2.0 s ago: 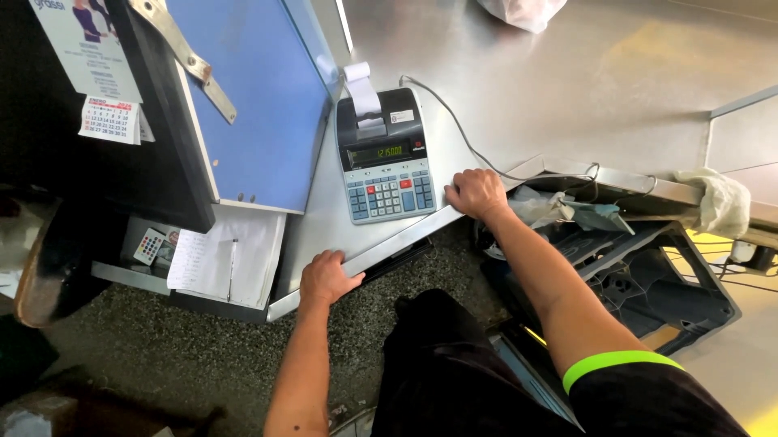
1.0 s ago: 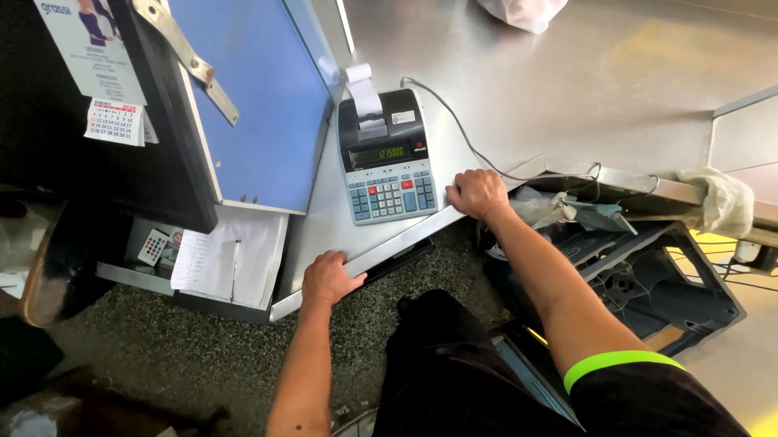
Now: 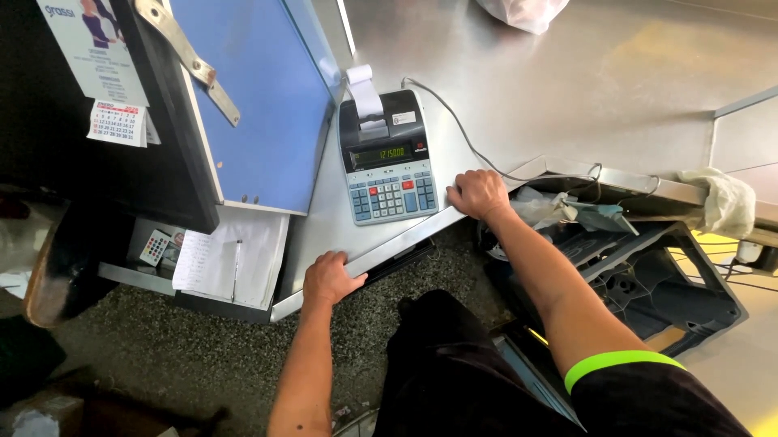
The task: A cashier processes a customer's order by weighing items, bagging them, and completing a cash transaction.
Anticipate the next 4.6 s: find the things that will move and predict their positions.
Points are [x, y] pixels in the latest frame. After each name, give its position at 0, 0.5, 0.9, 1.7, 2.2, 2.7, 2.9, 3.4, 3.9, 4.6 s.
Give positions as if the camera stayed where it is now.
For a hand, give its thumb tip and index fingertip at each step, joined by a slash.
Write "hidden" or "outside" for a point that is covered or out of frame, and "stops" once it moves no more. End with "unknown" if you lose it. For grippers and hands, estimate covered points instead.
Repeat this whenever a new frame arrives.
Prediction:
white 2000 banknote: hidden hidden hidden hidden hidden outside outside [496, 7] [460, 131] [407, 158]
left hand: [369, 274]/[346, 268] [368, 275]/[346, 267] [369, 274]/[346, 268] [367, 272]/[345, 267] [366, 276]/[345, 266] [362, 278]/[345, 264] [363, 283]/[342, 271] [386, 258]/[367, 245] [433, 134]/[441, 137] [397, 176]/[394, 157]
right hand: [446, 188]/[463, 190] [446, 187]/[463, 190] [446, 187]/[463, 191] [446, 187]/[463, 190] [448, 190]/[460, 193] [448, 162]/[450, 173] [471, 37]/[456, 55] [490, 32]/[486, 51] [445, 149]/[444, 168] [454, 144]/[454, 157]

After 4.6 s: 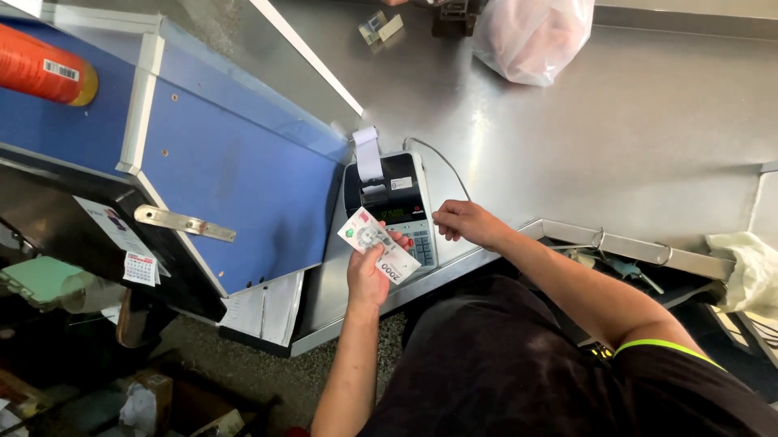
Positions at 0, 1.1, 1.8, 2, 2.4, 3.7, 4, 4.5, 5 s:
white 2000 banknote: [378, 245] [384, 247] [393, 230] [399, 212] [391, 237] [385, 247] [391, 233] [373, 230] [365, 248]
white 2000 banknote: hidden [428, 99] [431, 190] [427, 221] [419, 250] [398, 247] [403, 231] [396, 230] [385, 244]
white 2000 banknote: hidden hidden hidden hidden hidden [433, 97] [451, 144] [408, 229] [392, 239]
left hand: [383, 246]/[384, 224] [381, 236]/[398, 228] [385, 215]/[408, 207] [406, 215]/[414, 202] [418, 237]/[420, 230] [400, 242]/[410, 235] [406, 226]/[413, 218] [407, 223]/[406, 213] [389, 239]/[391, 227]
right hand: [436, 216]/[437, 226] [431, 74]/[438, 86] [439, 212]/[445, 212] [420, 233]/[431, 230] [432, 233]/[423, 223] [471, 78]/[449, 76] [454, 165]/[451, 170] [414, 219]/[397, 202] [435, 86]/[441, 98]

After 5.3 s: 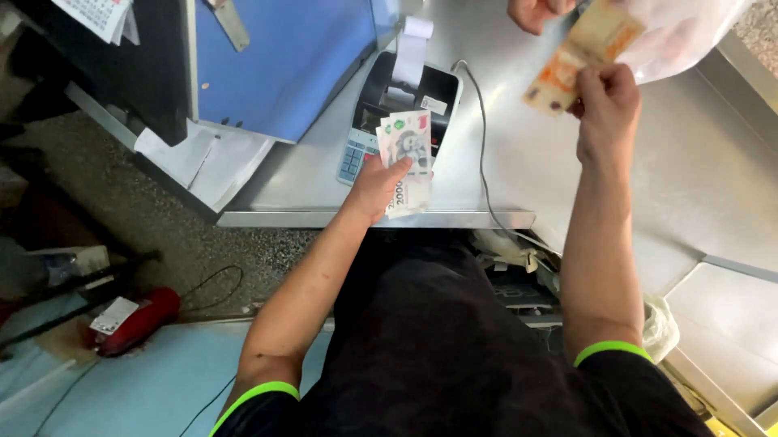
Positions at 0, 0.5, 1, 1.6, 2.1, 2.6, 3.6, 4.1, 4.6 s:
white 2000 banknote: [410, 161] [425, 178] [380, 162] hidden hidden hidden hidden hidden hidden
orange 1000 banknote: [583, 57] [439, 203] [392, 201] [303, 276] [281, 258] [306, 276] [345, 264] [344, 255] [332, 267]
bunch of mixed banknotes: hidden hidden hidden hidden hidden hidden hidden [197, 114] [271, 196]
left hand: [410, 159]/[417, 148] [436, 157]/[439, 166] [395, 190]/[403, 190] [288, 274]/[313, 265] [265, 265]/[284, 248] [288, 267]/[288, 268] [314, 71]/[295, 54] [173, 125]/[180, 126] [231, 189]/[233, 199]
right hand: [584, 72]/[590, 84] [442, 176]/[439, 174] [407, 184]/[423, 160] [312, 268]/[306, 263] [279, 272]/[279, 275] [330, 285]/[326, 283] [361, 282]/[363, 268] [361, 270]/[363, 257] [353, 270]/[347, 260]

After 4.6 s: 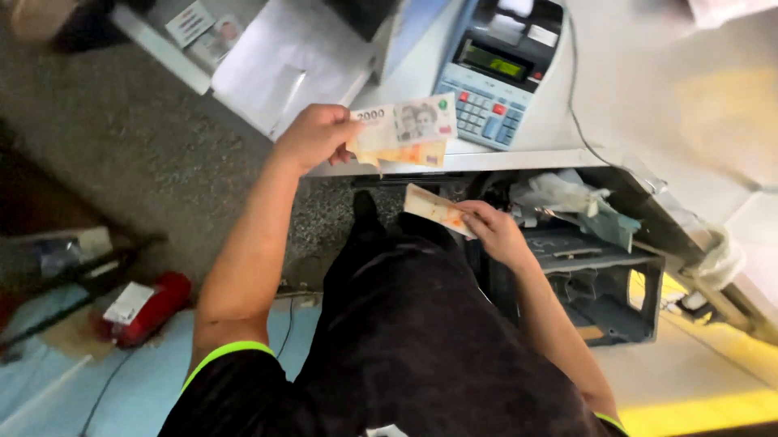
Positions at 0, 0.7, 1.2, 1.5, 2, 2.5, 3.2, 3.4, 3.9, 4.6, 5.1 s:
orange 1000 banknote: [441, 212] [454, 207] [441, 209] [448, 196] [400, 194] [332, 24] hidden hidden hidden hidden hidden
bunch of mixed banknotes: [401, 131] [481, 105] [325, 12] [372, 26] hidden hidden hidden hidden hidden hidden hidden
black cash drawer: [407, 183] [407, 183] [407, 183] [407, 183] [407, 183] [407, 183] [407, 183] [407, 183] [411, 185] [409, 207] [410, 205]
left hand: [358, 125]/[356, 138] [447, 81]/[440, 82] [288, 30]/[299, 38] [365, 41]/[354, 59] [357, 180]/[367, 177] [315, 42]/[314, 36] [398, 212]/[397, 193] [392, 210]/[389, 188] [387, 203]/[386, 187] [403, 227]/[401, 230] [401, 230]/[402, 230]
right hand: [467, 213]/[458, 204] [475, 215]/[464, 204] [468, 218]/[461, 209] [475, 209]/[469, 200] [433, 195]/[425, 190] [467, 238]/[467, 226] [460, 225]/[458, 215] [449, 206]/[450, 195] [449, 213]/[452, 197] [470, 252]/[469, 245] [465, 249]/[466, 244]

